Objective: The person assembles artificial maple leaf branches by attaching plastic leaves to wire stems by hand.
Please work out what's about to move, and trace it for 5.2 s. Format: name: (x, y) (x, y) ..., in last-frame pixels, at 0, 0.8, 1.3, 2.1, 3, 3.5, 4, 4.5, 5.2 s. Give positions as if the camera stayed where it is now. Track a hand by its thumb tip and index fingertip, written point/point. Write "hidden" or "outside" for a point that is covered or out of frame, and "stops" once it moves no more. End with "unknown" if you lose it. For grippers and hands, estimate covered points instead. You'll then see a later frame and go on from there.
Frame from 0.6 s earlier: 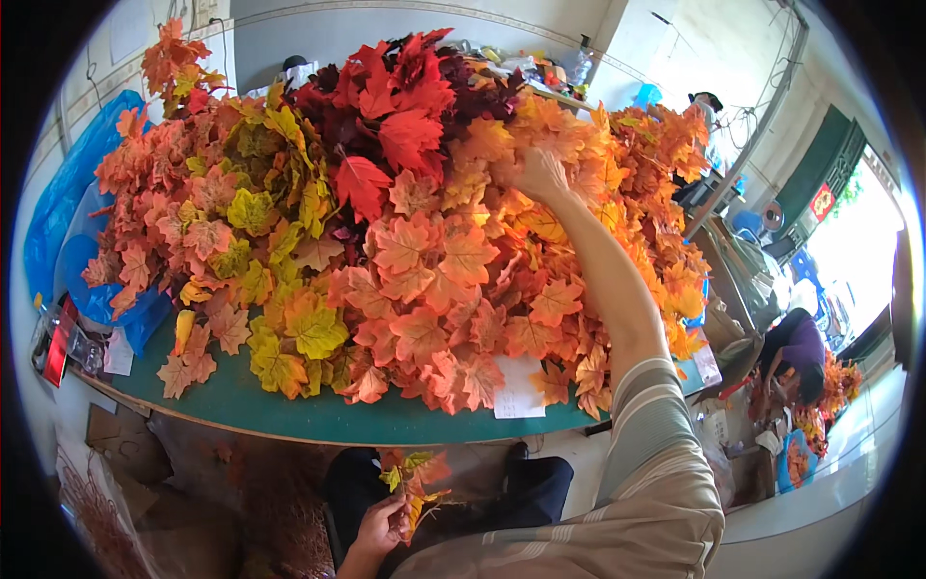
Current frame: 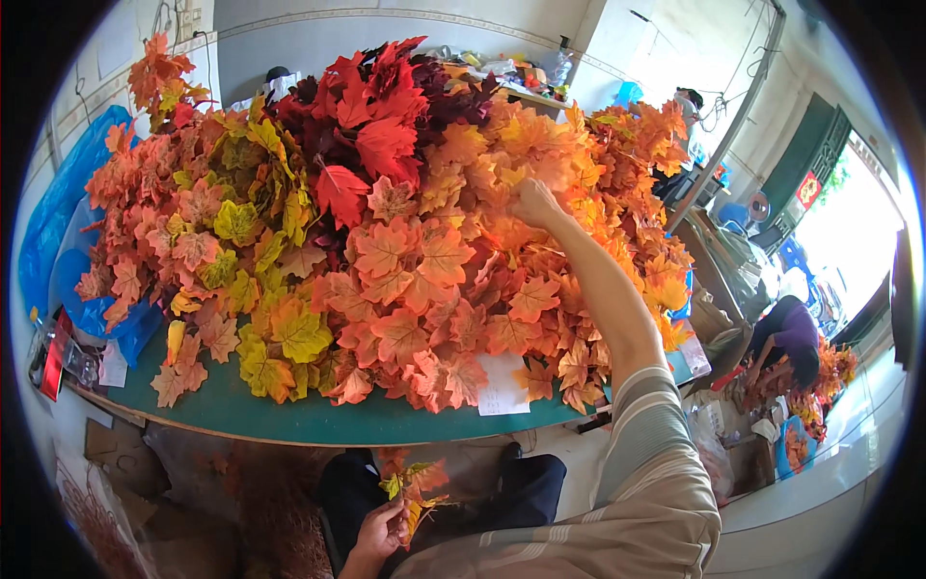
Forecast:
orange maple leaf sprig: hidden (551, 152) (537, 141) (555, 151) (602, 169) (641, 147) (521, 467) (469, 542) (469, 546)
left hand: (396, 502)/(404, 502) (390, 499)/(397, 498) (388, 497)/(396, 497) (392, 501)/(398, 502) (401, 509)/(409, 510) (400, 506)/(407, 506) (405, 500)/(413, 499) (446, 518)/(445, 517) (446, 523)/(445, 520)
right hand: (507, 204)/(512, 197) (541, 178)/(553, 178) (530, 158)/(526, 147) (557, 174)/(555, 171) (614, 163)/(618, 160) (631, 151)/(638, 151) (540, 463)/(536, 456) (459, 529)/(457, 524) (461, 532)/(457, 527)

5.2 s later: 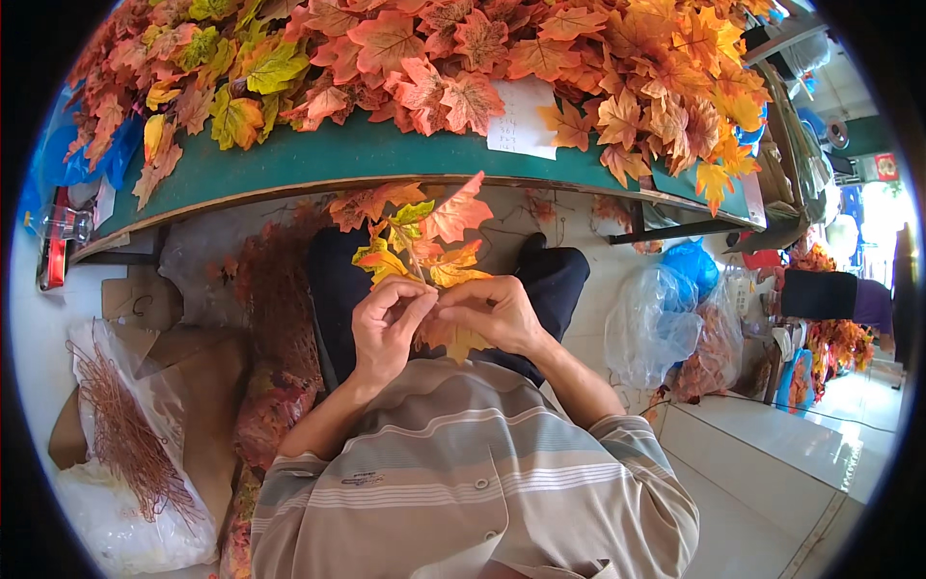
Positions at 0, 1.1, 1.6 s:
orange maple leaf sprig: (453, 336) (455, 333) (446, 317)
left hand: (429, 298)/(429, 294) (432, 297)/(434, 295) (421, 276)/(430, 274)
right hand: (445, 313)/(442, 307) (445, 306)/(445, 301) (435, 285)/(436, 281)

